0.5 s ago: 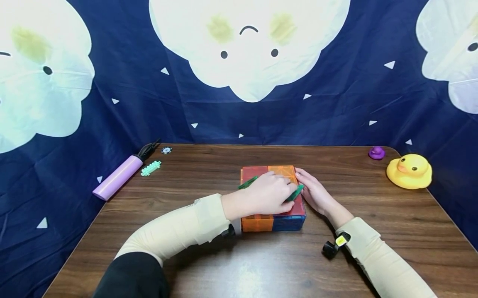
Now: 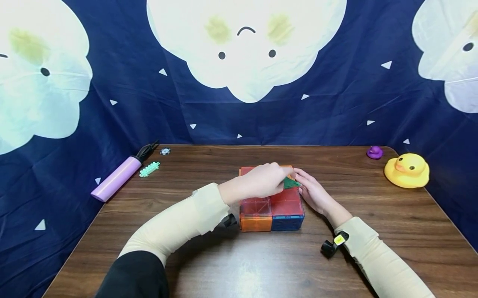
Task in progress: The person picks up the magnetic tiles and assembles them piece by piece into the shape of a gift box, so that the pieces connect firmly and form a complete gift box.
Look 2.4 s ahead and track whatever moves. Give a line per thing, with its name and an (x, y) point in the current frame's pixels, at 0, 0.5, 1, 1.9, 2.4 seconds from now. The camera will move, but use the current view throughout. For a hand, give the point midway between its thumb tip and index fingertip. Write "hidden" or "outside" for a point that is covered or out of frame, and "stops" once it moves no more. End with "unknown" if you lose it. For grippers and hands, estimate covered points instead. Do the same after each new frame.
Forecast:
green triangular magnetic tile: (290, 183) (286, 183) (285, 182) (284, 182) (277, 170)
multicolored magnetic tile box: (270, 200) (270, 200) (270, 200) (268, 199) (260, 186)
left hand: (283, 181) (281, 181) (278, 163) (237, 201) (232, 187)
right hand: (286, 172) (286, 172) (288, 170) (291, 200) (283, 188)

